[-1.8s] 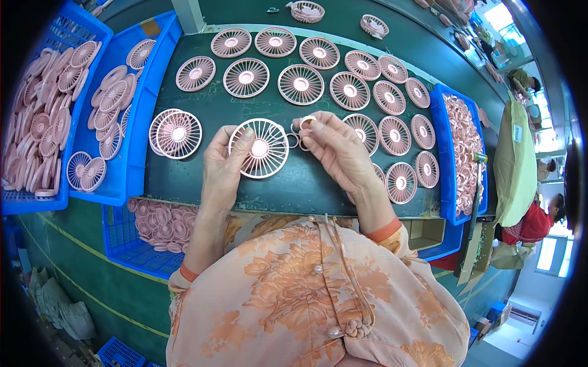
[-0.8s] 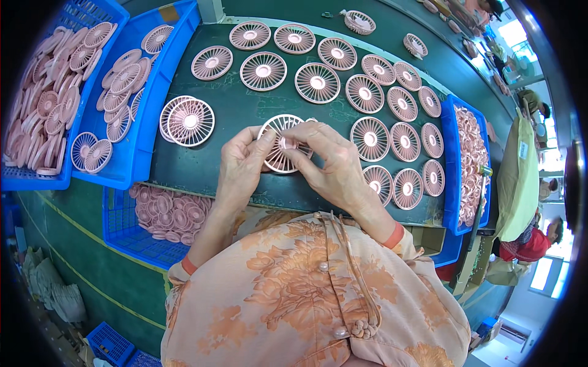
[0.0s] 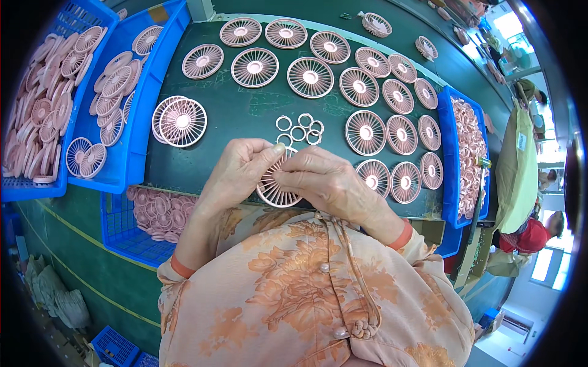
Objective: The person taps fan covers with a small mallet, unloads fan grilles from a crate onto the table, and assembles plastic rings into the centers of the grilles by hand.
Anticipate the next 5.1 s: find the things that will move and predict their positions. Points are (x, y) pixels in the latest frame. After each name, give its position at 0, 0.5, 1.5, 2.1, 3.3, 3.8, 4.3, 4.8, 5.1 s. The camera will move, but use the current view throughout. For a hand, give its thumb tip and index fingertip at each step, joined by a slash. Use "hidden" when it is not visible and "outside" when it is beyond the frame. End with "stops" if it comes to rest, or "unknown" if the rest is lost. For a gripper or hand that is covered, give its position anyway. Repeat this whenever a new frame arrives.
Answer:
pink fan grille: (280, 178) (235, 135) (320, 131) stops
pink fan grille: (183, 122) (183, 122) (183, 122) (183, 122) (231, 143) (255, 144) (266, 148) (255, 165) (203, 126)
small pink plastic ring: (252, 137) (235, 135) (321, 130) stops
small pink plastic ring: (316, 128) (316, 128) (316, 128) (316, 128) (286, 146) (271, 146) (274, 148) hidden hidden
small pink plastic ring: (306, 120) (306, 120) (306, 120) (306, 120) (306, 120) (306, 120) (306, 120) (306, 120) (263, 122)
left hand: (280, 148)/(283, 157) (237, 133)/(231, 117) (265, 142)/(269, 119) (242, 145)/(242, 126) (226, 136)/(226, 128) (238, 142)/(248, 135) (259, 154)/(258, 137) (253, 164)/(253, 152) (213, 129)/(204, 117)
right hand: (289, 188)/(281, 180) (297, 151)/(298, 126) (295, 167)/(292, 161) (315, 144)/(314, 134) (284, 143)/(278, 136) (271, 158)/(270, 135) (273, 156)/(274, 140) (263, 175)/(257, 157) (267, 133)/(269, 121)

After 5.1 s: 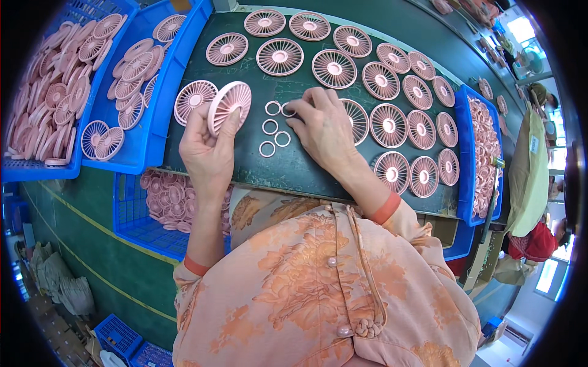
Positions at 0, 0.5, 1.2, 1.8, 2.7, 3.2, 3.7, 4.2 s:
pink fan grille: (230, 109) (303, 103) (289, 100) (289, 105) stops
pink fan grille: (195, 101) (195, 101) (195, 101) (201, 101) (280, 133) (289, 147) (302, 170) (345, 176)
small pink plastic ring: (288, 109) (351, 121) (337, 138) (311, 139) (295, 134) (290, 146) hidden hidden
left hand: (239, 113)/(230, 101) (299, 116)/(313, 103) (273, 114)/(287, 95) (214, 112)/(195, 83) (264, 130)/(274, 125) (275, 137)/(286, 136) (301, 153)/(308, 158) (336, 191)/(349, 181)
right hand: (291, 121)/(293, 110) (360, 117)/(353, 119) (337, 133)/(332, 126) (316, 134)/(307, 125) (297, 145)/(293, 124) (295, 154)/(291, 140) (308, 184)/(302, 170) (369, 160)/(388, 122)

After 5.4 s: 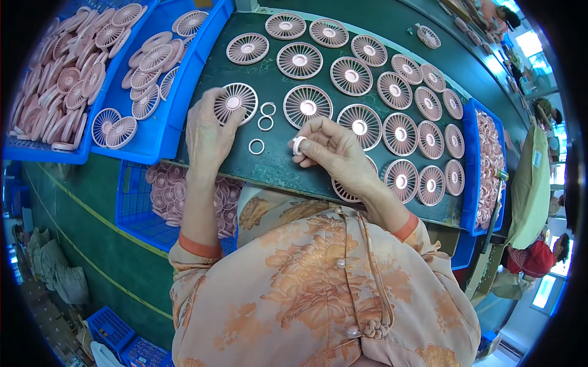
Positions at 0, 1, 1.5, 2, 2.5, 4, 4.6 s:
pink fan grille: (234, 105) (295, 137) (298, 145) (290, 162) (235, 90) (254, 83) (254, 83)
pink fan grille: (155, 58) (155, 58) (155, 58) (155, 58) (155, 58) (219, 88) (285, 141)
small pink plastic ring: (300, 146) (299, 139) hidden hidden hidden (253, 83) (253, 83)
small pink plastic ring: (267, 109) (267, 109) (267, 109) (267, 109) (268, 109) (308, 131) (298, 140)
left hand: (242, 113)/(225, 95) (284, 136)/(288, 130) (287, 141)/(293, 136) (286, 155)/(287, 145) (236, 98)/(229, 87) (208, 91)/(207, 82) (271, 142)/(278, 133)
right hand: (299, 143)/(297, 140) (301, 149)/(301, 131) (304, 151)/(303, 140) (293, 175)/(289, 152) (277, 115)/(272, 107) (310, 136)/(302, 122) (298, 147)/(297, 129)

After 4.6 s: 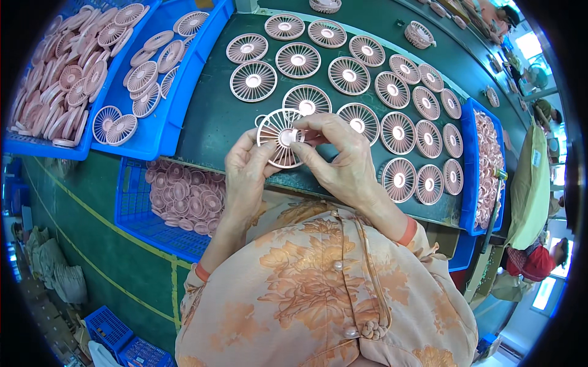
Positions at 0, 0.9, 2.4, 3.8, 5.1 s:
pink fan grille: (284, 139) (284, 155) (268, 145) (206, 120) (206, 120)
pink fan grille: (170, 83) (170, 83) (170, 83) (170, 83) (243, 139)
small pink plastic ring: (297, 137) hidden (268, 145) (206, 119) (206, 119)
small pink plastic ring: (262, 121) (262, 121) hidden (271, 121) (277, 141)
left hand: (270, 139)/(277, 130) (281, 151)/(280, 144) (257, 141)/(267, 137) (202, 108)/(194, 89) (229, 139)/(231, 130)
right hand: (296, 144)/(296, 126) (289, 164)/(286, 141) (275, 153)/(270, 138) (277, 131)/(277, 126) (278, 149)/(268, 132)

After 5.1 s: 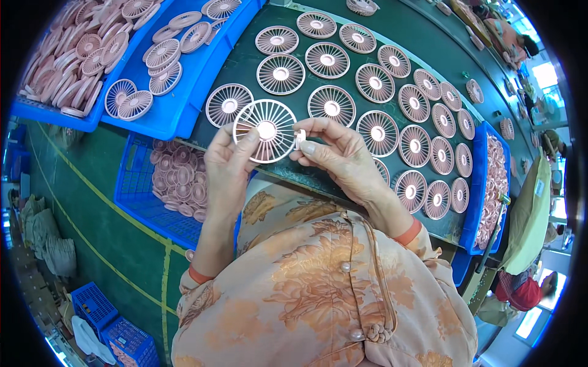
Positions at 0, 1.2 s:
pink fan grille: (266, 131) (286, 143)
left hand: (251, 130)/(253, 121) (276, 145)/(275, 140)

